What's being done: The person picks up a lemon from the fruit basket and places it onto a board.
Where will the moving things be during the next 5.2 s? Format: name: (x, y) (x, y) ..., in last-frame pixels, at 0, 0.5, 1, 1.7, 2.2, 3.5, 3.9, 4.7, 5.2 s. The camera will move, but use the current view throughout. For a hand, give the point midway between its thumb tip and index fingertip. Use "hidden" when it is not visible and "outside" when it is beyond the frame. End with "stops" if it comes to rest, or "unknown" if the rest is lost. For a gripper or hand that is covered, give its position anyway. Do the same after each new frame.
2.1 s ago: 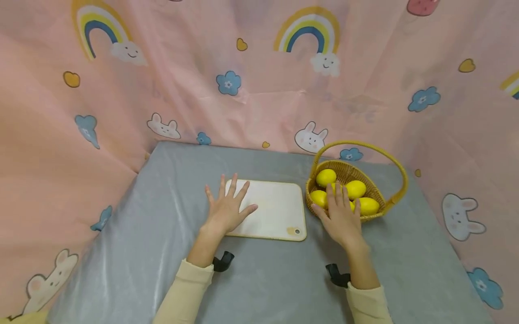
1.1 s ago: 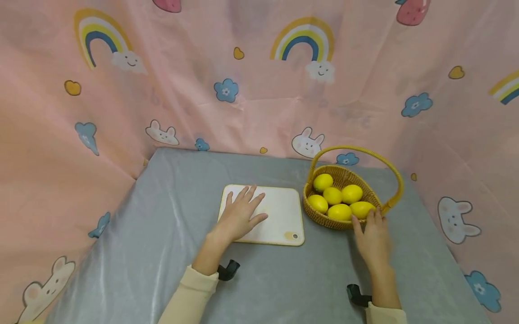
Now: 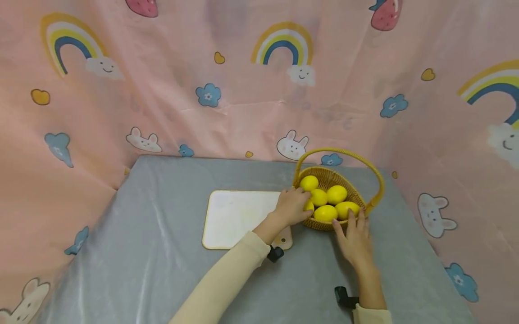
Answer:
yellow lemon: (307, 206) (308, 207) (307, 206) (310, 198) (298, 193) (218, 197) (218, 197) (212, 199) (211, 198)
left hand: (319, 203) (320, 205) (320, 207) (325, 197) (308, 191) (229, 195) (229, 195) (227, 189) (259, 177)

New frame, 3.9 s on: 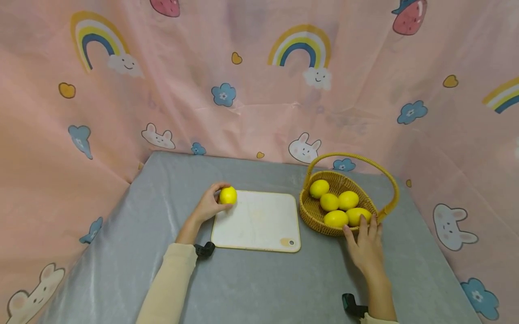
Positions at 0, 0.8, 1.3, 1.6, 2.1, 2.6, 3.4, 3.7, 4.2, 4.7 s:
yellow lemon: (329, 202) (329, 202) (329, 202) (329, 202) (329, 202) (331, 202) (324, 194) (294, 189) (259, 189) (249, 194)
left hand: (239, 195) (237, 188) (270, 178) (304, 187) (340, 202) (346, 203) (336, 195) (307, 189) (270, 190) (261, 195)

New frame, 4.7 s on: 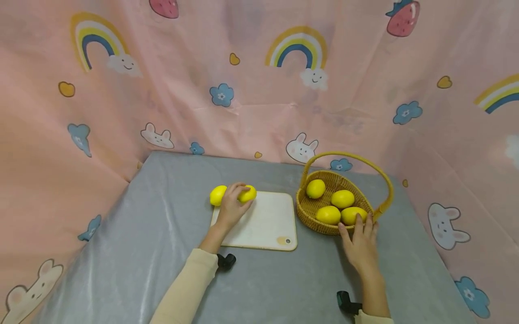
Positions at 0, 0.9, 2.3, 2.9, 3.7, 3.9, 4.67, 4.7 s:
yellow lemon: (328, 215) (328, 215) (328, 215) (328, 215) (333, 214) (333, 214) (331, 205) (330, 204)
left hand: (259, 194) (258, 198) (288, 186) (338, 198) (347, 211) (346, 214) (342, 205) (342, 204)

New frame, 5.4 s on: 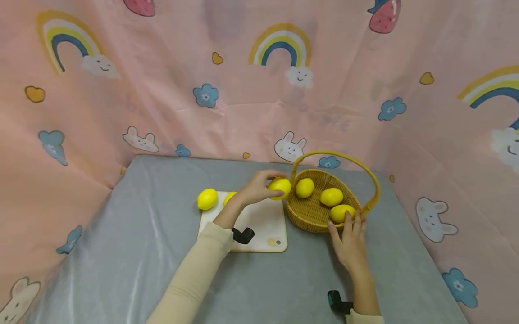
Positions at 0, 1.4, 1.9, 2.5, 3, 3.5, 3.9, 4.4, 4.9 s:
yellow lemon: (279, 188) (260, 200) stops
left hand: (292, 185) (273, 195) (275, 198) (278, 197) (286, 189) (305, 190) (326, 199) (347, 207) (355, 211)

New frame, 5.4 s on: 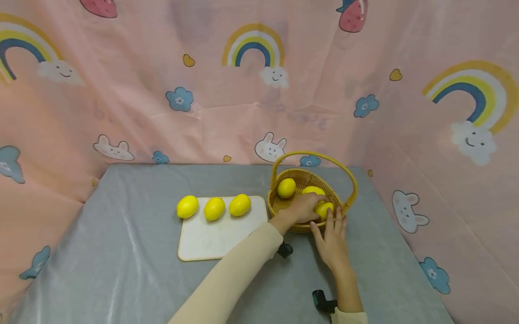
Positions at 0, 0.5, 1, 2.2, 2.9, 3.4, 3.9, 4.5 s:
yellow lemon: (324, 211) (316, 211) (313, 203) (269, 200) (207, 201) (184, 222) (181, 232) (184, 234)
left hand: (332, 209) (326, 207) (323, 200) (279, 194) (221, 198) (197, 214) (195, 224) (198, 224)

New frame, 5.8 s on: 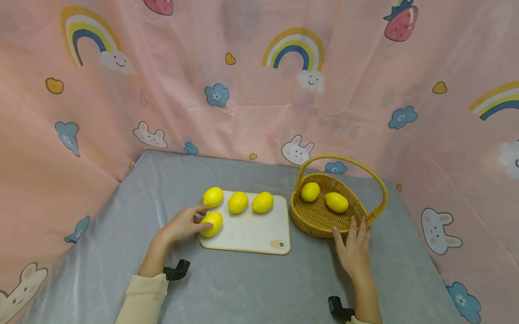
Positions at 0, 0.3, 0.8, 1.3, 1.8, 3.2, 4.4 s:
left hand: (220, 216) (219, 208) (234, 201) (258, 203) (276, 206) (314, 206) (328, 194)

